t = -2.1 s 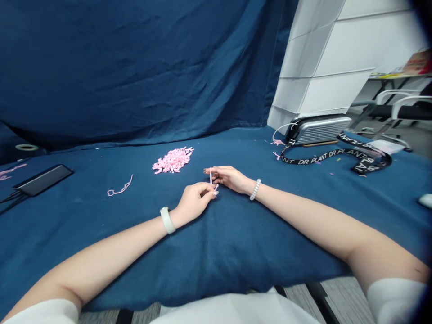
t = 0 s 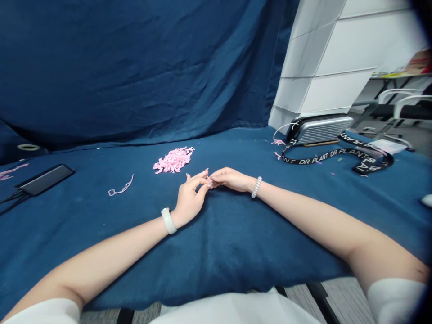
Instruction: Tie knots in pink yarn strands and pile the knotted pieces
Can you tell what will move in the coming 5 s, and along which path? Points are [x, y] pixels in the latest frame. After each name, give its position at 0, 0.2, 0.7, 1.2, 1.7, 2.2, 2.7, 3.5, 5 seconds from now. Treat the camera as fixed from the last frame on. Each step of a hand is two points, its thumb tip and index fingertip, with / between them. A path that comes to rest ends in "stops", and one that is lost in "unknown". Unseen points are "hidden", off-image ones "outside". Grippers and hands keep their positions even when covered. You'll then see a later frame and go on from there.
right hand: [211, 180]/[208, 184] [212, 186]/[210, 189] [214, 187]/[213, 186] [213, 177]/[213, 178] [212, 182]/[205, 175] [212, 183]/[211, 183] [215, 166]/[215, 174] [217, 161]/[217, 172] [219, 168]/[221, 176]

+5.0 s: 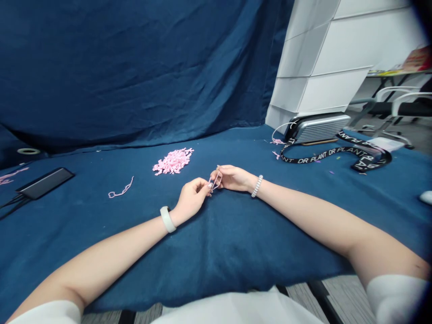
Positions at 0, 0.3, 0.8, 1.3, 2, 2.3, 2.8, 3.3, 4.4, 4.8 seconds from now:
pink yarn strand: [215, 182] [213, 185] [214, 191] stops
right hand: [218, 169]/[221, 176] [217, 169]/[221, 177] [211, 179]/[210, 171] [213, 188]/[207, 186] [213, 188]/[211, 190] [212, 187]/[211, 189] [212, 181]/[210, 181] [214, 177]/[210, 177] [213, 187]/[210, 187] [214, 185]/[212, 185]

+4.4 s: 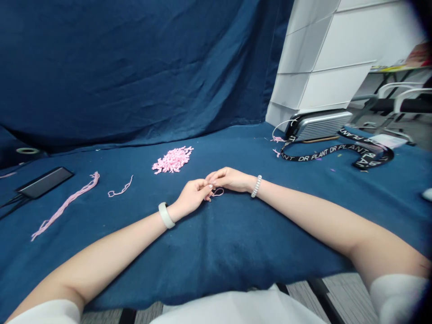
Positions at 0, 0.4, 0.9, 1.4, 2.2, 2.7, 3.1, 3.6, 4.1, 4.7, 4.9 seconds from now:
pink yarn strand: [215, 191] [214, 191] [212, 189] [217, 190] [222, 200] [219, 200] [217, 197] [217, 197] [217, 197] [220, 195] [222, 200]
left hand: [214, 186]/[212, 193] [216, 186]/[213, 193] [214, 185]/[214, 192] [218, 204]/[221, 205] [226, 239]/[229, 244] [218, 199]/[222, 193] [217, 196]/[222, 187] [217, 196]/[221, 191] [216, 196]/[222, 191] [212, 202]/[230, 202] [221, 211]/[231, 209]
right hand: [213, 186]/[209, 185] [214, 183]/[212, 183] [213, 176]/[213, 175] [212, 178]/[213, 177] [212, 178]/[214, 177] [214, 182]/[215, 182] unknown

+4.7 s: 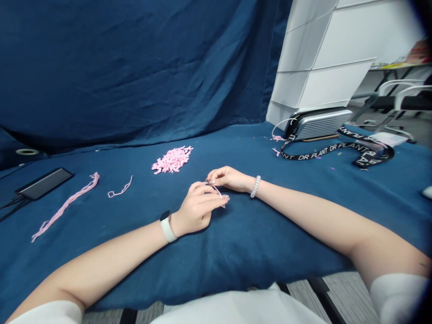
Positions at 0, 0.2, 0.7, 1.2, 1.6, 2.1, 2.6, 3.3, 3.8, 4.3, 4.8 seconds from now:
pink yarn strand: [219, 194] [221, 200] [223, 208] [222, 210] [222, 209] [216, 201] [210, 185] stops
left hand: [211, 202]/[229, 202] [221, 211]/[230, 209] [224, 219]/[230, 219] [225, 221]/[230, 224] [226, 222]/[230, 226] [222, 219]/[235, 220] [213, 185]/[215, 186] [208, 179]/[209, 185] [208, 178]/[208, 184] stops
right hand: [211, 186]/[213, 184] [211, 186]/[213, 185] [211, 187]/[213, 186] [211, 187]/[212, 185] [211, 187]/[213, 186] [211, 186]/[214, 186] [211, 185]/[213, 185] [210, 183]/[210, 183] [210, 181]/[210, 181] [211, 176]/[213, 176] [212, 177]/[213, 176]

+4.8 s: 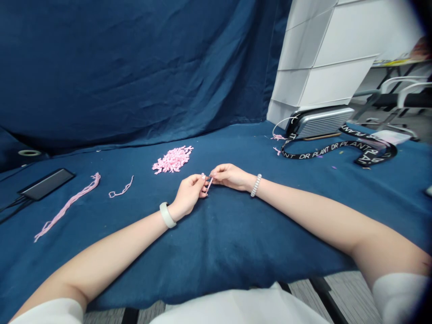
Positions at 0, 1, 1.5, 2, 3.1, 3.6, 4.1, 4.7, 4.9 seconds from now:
left hand: [207, 177]/[209, 181] [213, 182]/[214, 189] [211, 182]/[211, 188] [213, 183]/[212, 192] [215, 185]/[216, 195] [215, 185]/[217, 192] [216, 188]/[221, 190] [214, 186]/[213, 194] [214, 185]/[214, 191]
right hand: [213, 177]/[214, 176] [211, 182]/[212, 183] [212, 172]/[212, 179] [207, 177]/[215, 186] [206, 180]/[215, 187] [210, 168]/[220, 188] [207, 182]/[217, 192] [208, 182]/[216, 187] [209, 180]/[218, 185]

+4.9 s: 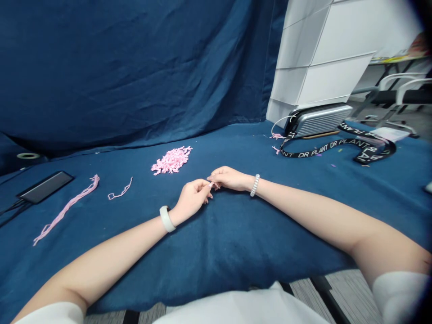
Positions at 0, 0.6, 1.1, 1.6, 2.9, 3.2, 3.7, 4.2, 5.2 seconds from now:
right hand: [207, 180]/[217, 185] [210, 164]/[218, 186] [206, 182]/[217, 190] stops

